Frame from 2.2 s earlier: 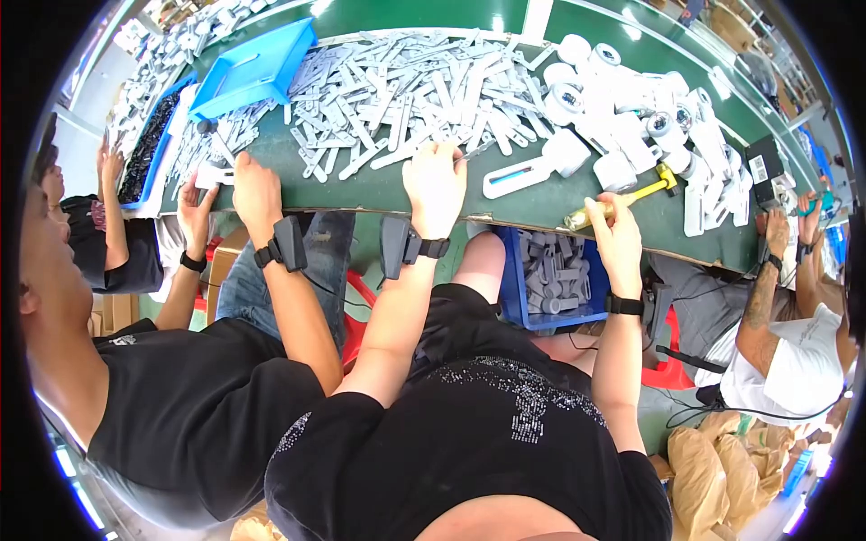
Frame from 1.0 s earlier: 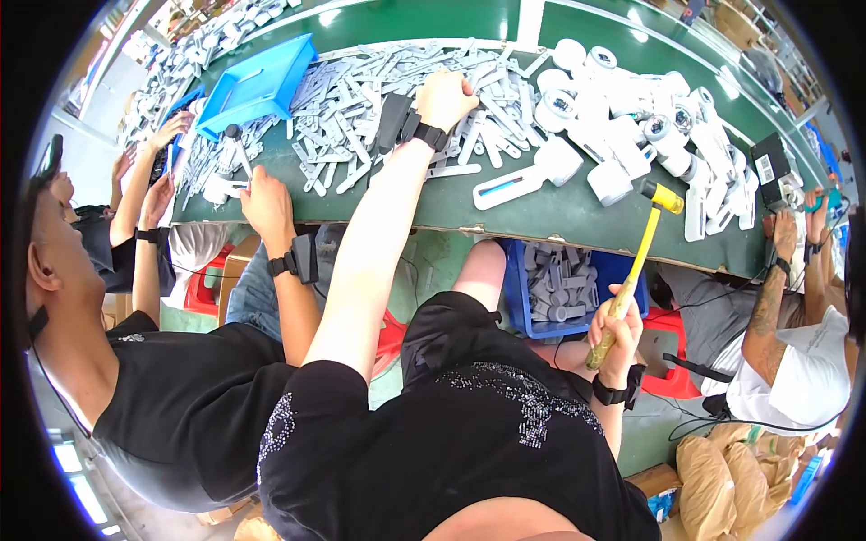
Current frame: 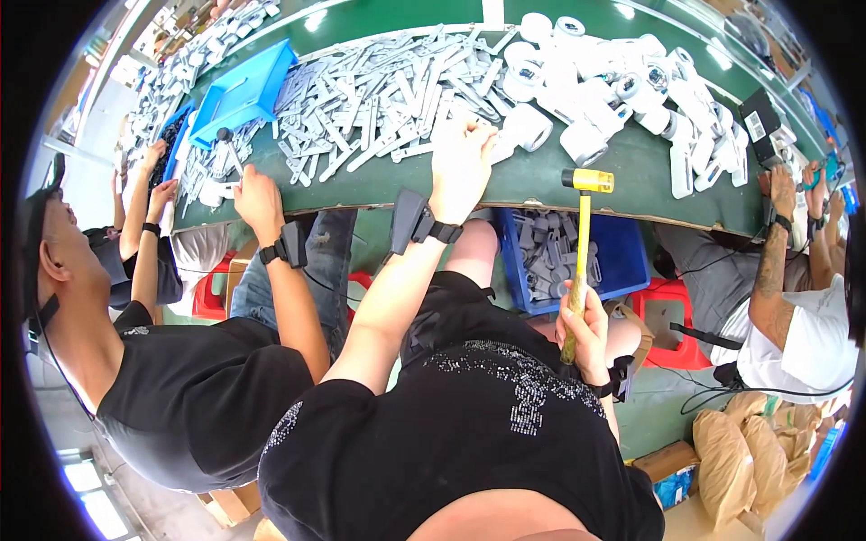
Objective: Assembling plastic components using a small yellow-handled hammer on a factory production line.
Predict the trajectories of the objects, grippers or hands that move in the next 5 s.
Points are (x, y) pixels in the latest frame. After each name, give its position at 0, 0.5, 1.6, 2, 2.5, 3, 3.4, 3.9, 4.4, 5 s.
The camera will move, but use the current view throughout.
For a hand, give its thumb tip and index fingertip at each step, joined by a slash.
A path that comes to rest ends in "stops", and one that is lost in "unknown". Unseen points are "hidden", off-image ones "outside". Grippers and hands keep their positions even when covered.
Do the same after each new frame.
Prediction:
yellow-handled hammer: (583, 250) (565, 201) (559, 177) (569, 165) (546, 179) (543, 178) (514, 199) (531, 196) (510, 202) (602, 182)
white plastic fan housing: (506, 141) (504, 141) (511, 139) (511, 140) (507, 141) (500, 144) (499, 145) (494, 146) (503, 140) (491, 116)
grey plastic cover strip: (482, 131) (488, 139) (497, 146) (494, 148) (489, 154) (485, 154) (485, 161) (478, 163) (494, 151) (478, 127)
left hand: (495, 141)/(492, 132) (498, 145)/(496, 132) (503, 152)/(499, 143) (503, 155)/(498, 147) (489, 170)/(473, 151) (483, 171)/(469, 152) (480, 177)/(465, 167) (478, 172)/(470, 162) (478, 176)/(464, 163) (460, 132)/(468, 121)
right hand: (564, 309)/(566, 280) (560, 261)/(560, 239) (573, 234)/(580, 200) (586, 224)/(592, 189) (568, 246)/(574, 209) (563, 245)/(568, 207) (545, 254)/(545, 215) (556, 256)/(557, 219) (544, 263)/(546, 223) (589, 239)/(602, 207)

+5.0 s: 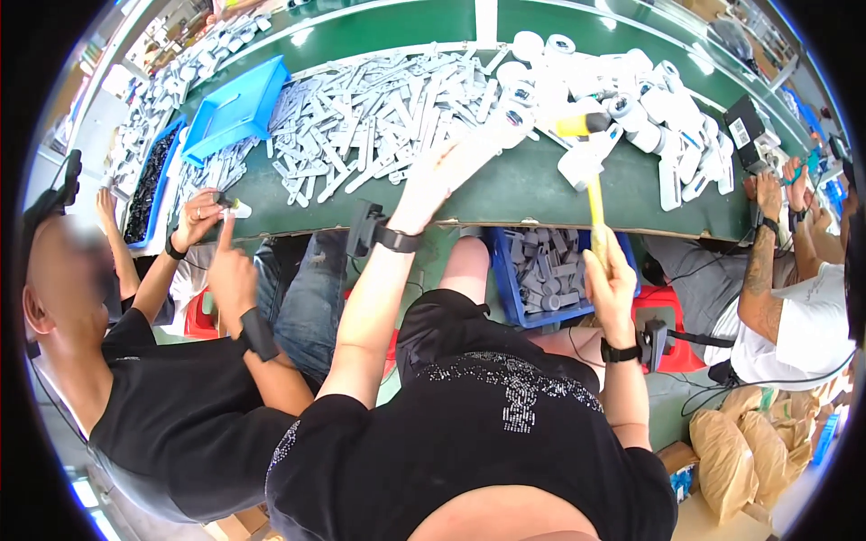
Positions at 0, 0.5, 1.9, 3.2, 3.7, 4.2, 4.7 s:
yellow-handled hammer: (595, 200) (623, 233) (600, 249) (572, 244) (536, 229) (574, 243) (553, 219)
white plastic fan housing: (487, 138) (402, 27) (416, 18) stops
grey plastic cover strip: (474, 149) (398, 33) hidden hidden hidden hidden hidden
grey plastic cover strip: hidden hidden hidden (422, 171) (431, 162) (482, 168) (495, 170)
left hand: (457, 154)/(464, 143) (388, 28)/(392, 32) (454, 176)/(476, 153) (415, 170)/(411, 160) (432, 151)/(431, 147) (484, 162)/(488, 154) (490, 171)/(490, 158)
right hand: (585, 256)/(596, 225) (604, 283)/(617, 256) (581, 301)/(595, 271) (560, 300)/(571, 267) (537, 288)/(543, 254) (562, 297)/(572, 265) (552, 274)/(563, 241)

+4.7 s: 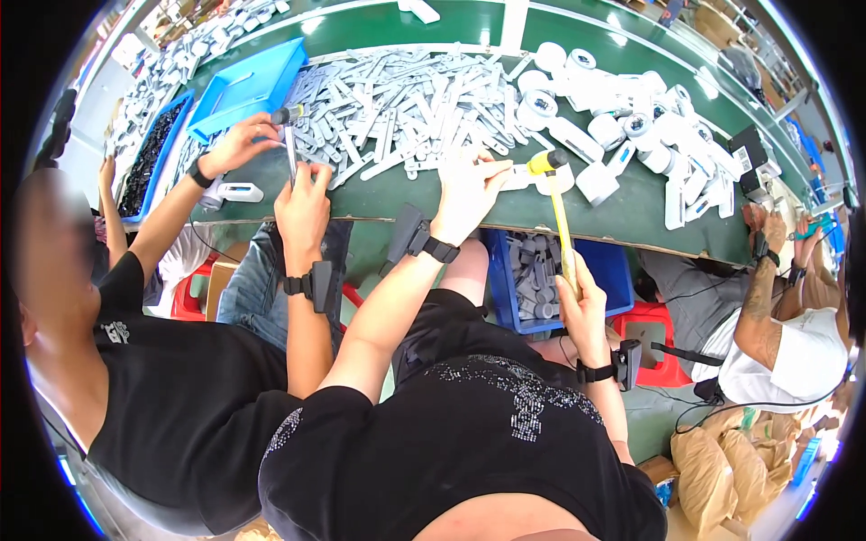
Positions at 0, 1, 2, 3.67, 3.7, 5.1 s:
yellow-handled hammer: (563, 227) (577, 203) (521, 221) (604, 243) (606, 242) hidden
white plastic fan housing: (528, 176) (529, 176) (530, 175) (507, 169) (508, 170) (496, 169)
grey plastic cover strip: (511, 174) (511, 175) (511, 176) (482, 172) (480, 172) hidden
left hand: (506, 175)/(507, 162) (508, 185)/(505, 173) (493, 190)/(472, 150) (461, 164)/(471, 167) (459, 160)/(461, 163) (436, 114)/(444, 121)
right hand: (558, 280)/(570, 250) (586, 260)/(595, 225) (548, 277)/(549, 240) (587, 301)/(603, 268) (588, 302)/(604, 269) unknown

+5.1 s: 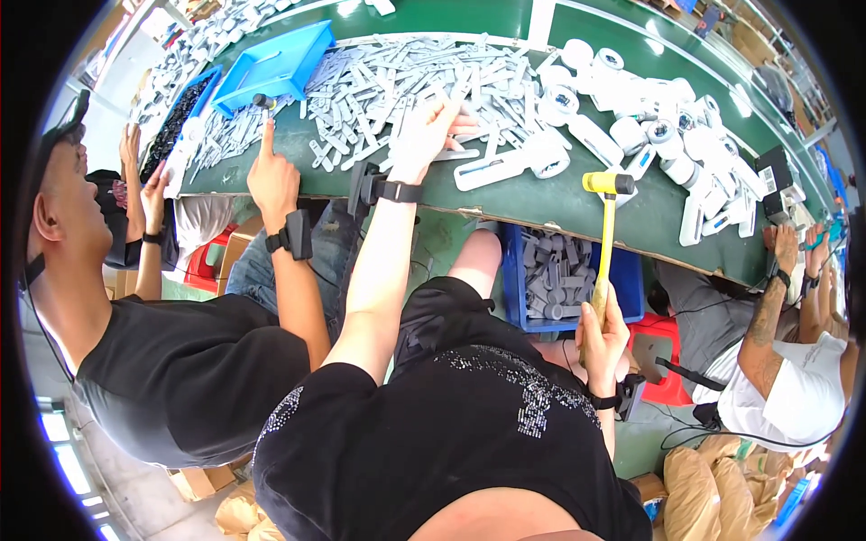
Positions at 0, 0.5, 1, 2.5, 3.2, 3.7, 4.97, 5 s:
yellow-handled hammer: hidden (602, 255) (598, 253) (575, 193) (576, 191) (569, 193) (522, 214) (527, 211)
grey plastic cover strip: (456, 97) (494, 150) (504, 154) (511, 168) (512, 167) (511, 166) (503, 165) (493, 170)
left hand: (457, 102)/(466, 110) (502, 156)/(496, 149) (504, 155)/(508, 146) (504, 167)/(508, 158) (506, 169)/(509, 159) (507, 171)/(508, 157) (491, 182)/(462, 141) (490, 183)/(462, 141)

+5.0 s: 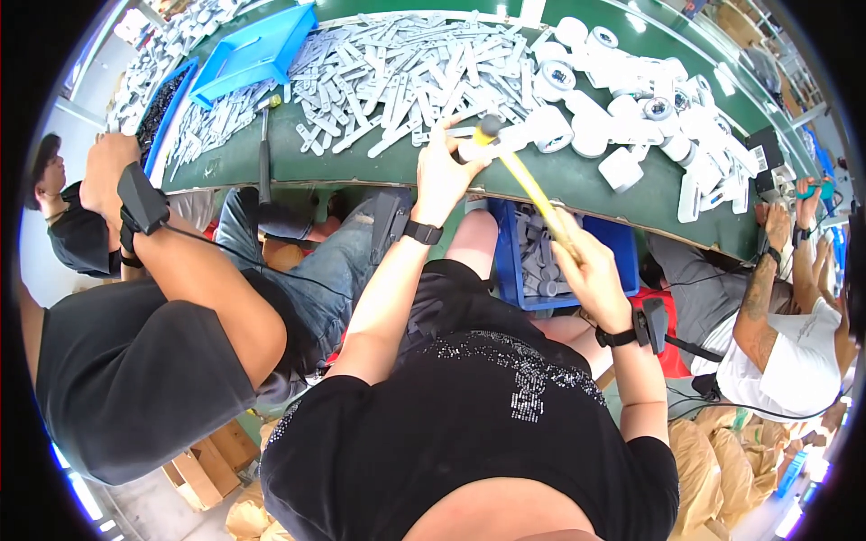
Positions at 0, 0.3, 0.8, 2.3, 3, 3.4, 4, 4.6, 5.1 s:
yellow-handled hammer: (529, 185) (535, 179) (574, 174) (651, 252) (657, 272) (648, 247) (604, 195) stops
white plastic fan housing: (520, 135) (518, 136) (519, 132) outside stops
bunch of white fan housings: hidden hidden hidden (654, 148) (638, 152) (657, 68) outside (266, 34) (252, 34)
left hand: (487, 158)/(457, 116) (484, 160)/(456, 118) (486, 157)/(469, 118) (634, 168)/(622, 112) (628, 158)/(641, 119) (611, 67)/(612, 27) outside (265, 28)/(243, 6) (557, 84)/(587, 61)
right hand: (558, 248)/(560, 210) (556, 242)/(560, 206) (581, 235)/(593, 199) (619, 296)/(638, 273) (625, 307)/(641, 286) (619, 286)/(632, 264) (581, 244)/(595, 216) (580, 237)/(596, 215) (581, 246)/(597, 221)

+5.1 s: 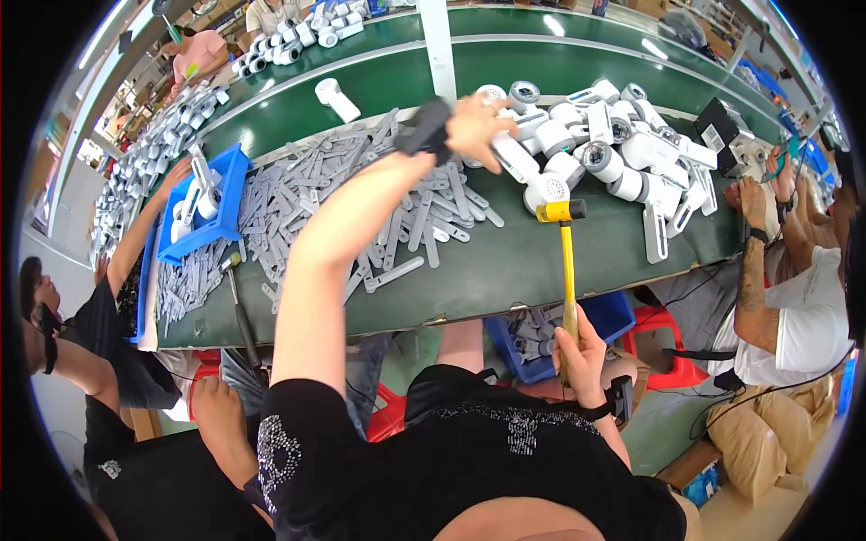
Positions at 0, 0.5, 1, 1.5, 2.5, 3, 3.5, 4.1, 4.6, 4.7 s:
yellow-handled hammer: (568, 270) (597, 278) (572, 273) (554, 270) (623, 302) (676, 353) (632, 317) (604, 319) stops
bunch of white fan housings: (525, 165) (503, 122) (214, 135) (232, 156) (202, 176) stops
white plastic fan housing: (656, 225) (656, 225) (656, 225) (656, 225) (656, 225) (641, 202) (542, 237) (499, 254) stops
grey plastic cover strip: hidden hidden hidden hidden hidden hidden hidden (423, 181) (408, 185) (439, 215)
left hand: (492, 169)/(514, 132) (482, 140)/(488, 113) (217, 156)/(204, 142) (252, 151)/(244, 133) (451, 118)/(451, 98) (640, 247)/(644, 239) (499, 268)/(516, 257) (420, 184)/(423, 174) (417, 187)/(415, 176) (450, 219)/(447, 212)
right hand: (557, 331)/(567, 299) (579, 327)/(589, 297) (560, 326)/(569, 295) (545, 332)/(555, 299) (600, 346)/(614, 319) (652, 378)/(665, 360) (612, 356)/(621, 334) (589, 366)/(597, 338) (594, 371)/(602, 344) (588, 376)/(600, 345)

